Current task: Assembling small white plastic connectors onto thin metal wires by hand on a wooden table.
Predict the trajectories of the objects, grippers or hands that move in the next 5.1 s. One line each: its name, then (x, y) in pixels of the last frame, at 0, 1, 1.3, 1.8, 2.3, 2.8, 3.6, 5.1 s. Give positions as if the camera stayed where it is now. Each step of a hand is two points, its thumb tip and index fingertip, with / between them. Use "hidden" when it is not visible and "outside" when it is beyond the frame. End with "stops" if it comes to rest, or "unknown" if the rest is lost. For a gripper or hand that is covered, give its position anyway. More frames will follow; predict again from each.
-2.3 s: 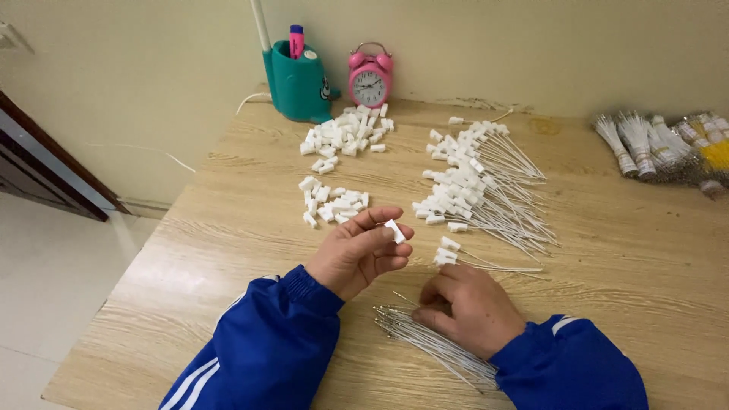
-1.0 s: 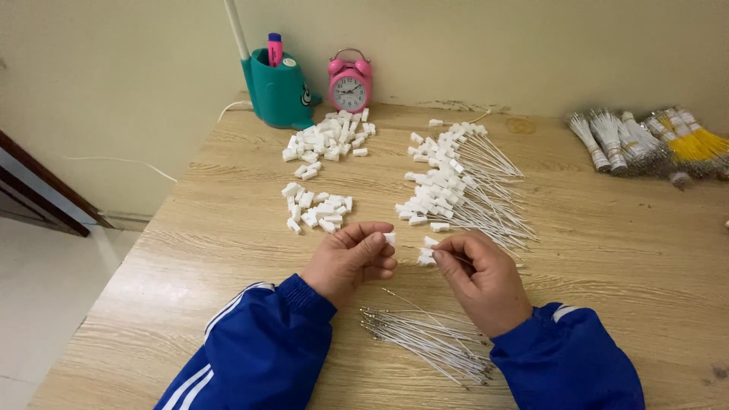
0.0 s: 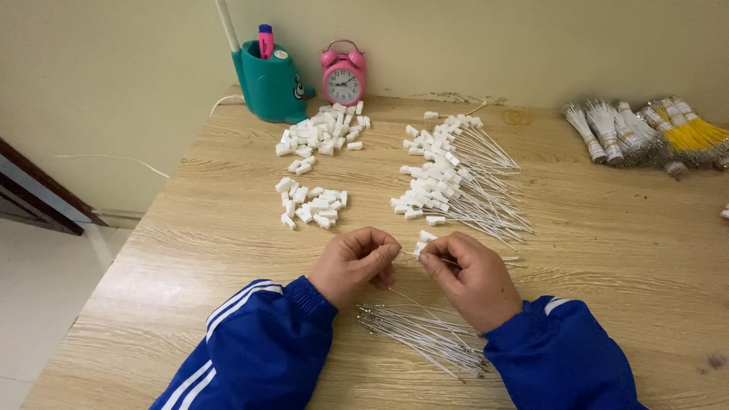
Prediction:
white plastic connector: hidden (391, 240) (392, 242) (395, 246) (401, 252) (403, 255) stops
left hand: (397, 250)/(397, 250) (382, 236)/(396, 233) (382, 237)/(395, 234) (385, 242)/(398, 238) (393, 248)/(400, 244) (397, 254)/(403, 247) stops

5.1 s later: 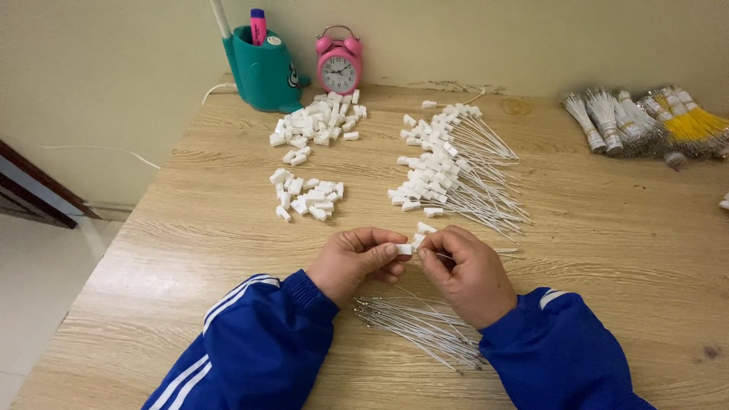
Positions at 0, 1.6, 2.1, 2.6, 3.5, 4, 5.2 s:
white plastic connector: (403, 249) (431, 219) stops
thin white metal-tipped wire: hidden hidden hidden hidden hidden (486, 234) (457, 253)
left hand: (397, 248)/(403, 241) (315, 215)/(322, 206) (320, 221)/(321, 207) (324, 222)/(320, 204) (324, 208)/(314, 200) (325, 195)/(323, 188) (392, 252)/(401, 237)
right hand: (422, 249)/(423, 252) (600, 236)/(615, 212) unknown

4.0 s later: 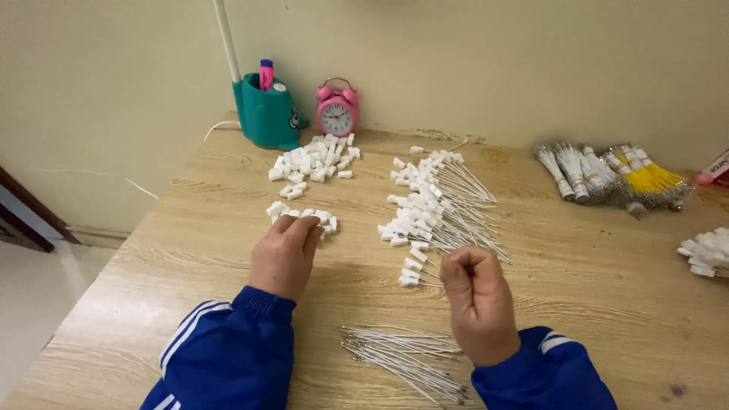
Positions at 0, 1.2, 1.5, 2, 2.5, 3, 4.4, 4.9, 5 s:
thin white metal-tipped wire: (465, 269) (439, 286) (437, 286) (437, 283) (437, 285) (435, 289) (429, 293) stops
left hand: (318, 228)/(317, 222) (380, 285)/(389, 270) (380, 286)/(387, 270) (381, 285)/(389, 271) (384, 288)/(391, 274) stops
right hand: (445, 268)/(446, 267) (417, 278)/(417, 281) (416, 281)/(416, 282) (419, 277)/(419, 280) (418, 279)/(421, 283) (416, 284)/(418, 285) (409, 287)/(410, 289) stops

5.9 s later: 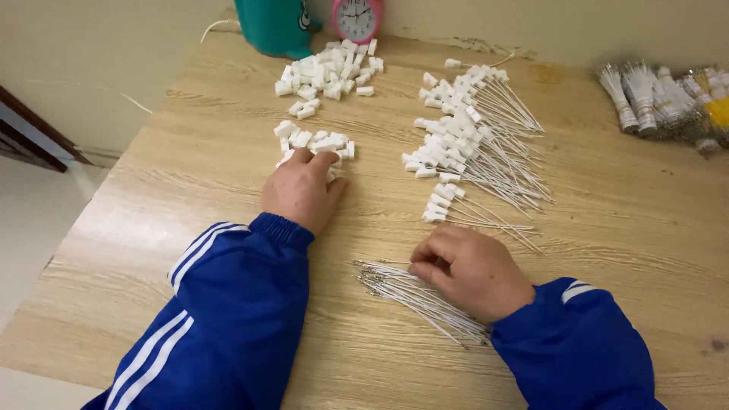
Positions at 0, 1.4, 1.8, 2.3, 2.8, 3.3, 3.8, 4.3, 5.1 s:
white plastic connector: hidden hidden hidden hidden (405, 201) (404, 202) (412, 209) (413, 210) (420, 215)
thin white metal-tipped wire: hidden (429, 220) (434, 195) (431, 210) (466, 220) (465, 218) (471, 222) (477, 216) (476, 224)
left hand: (341, 182)/(333, 160) (413, 215)/(411, 212) (397, 191)/(397, 192) (419, 213)/(419, 210) (404, 206)/(414, 184) (412, 210)/(415, 185) (417, 220)/(417, 199) (408, 214)/(415, 199) (410, 217)/(417, 205)
right hand: (416, 265)/(416, 259) (442, 227)/(444, 228) (473, 204)/(473, 199) (438, 214)/(441, 210) (445, 213)/(445, 213) (447, 213)/(448, 215) (453, 216)/(454, 218) (459, 212)/(459, 212) (451, 215)/(450, 214)

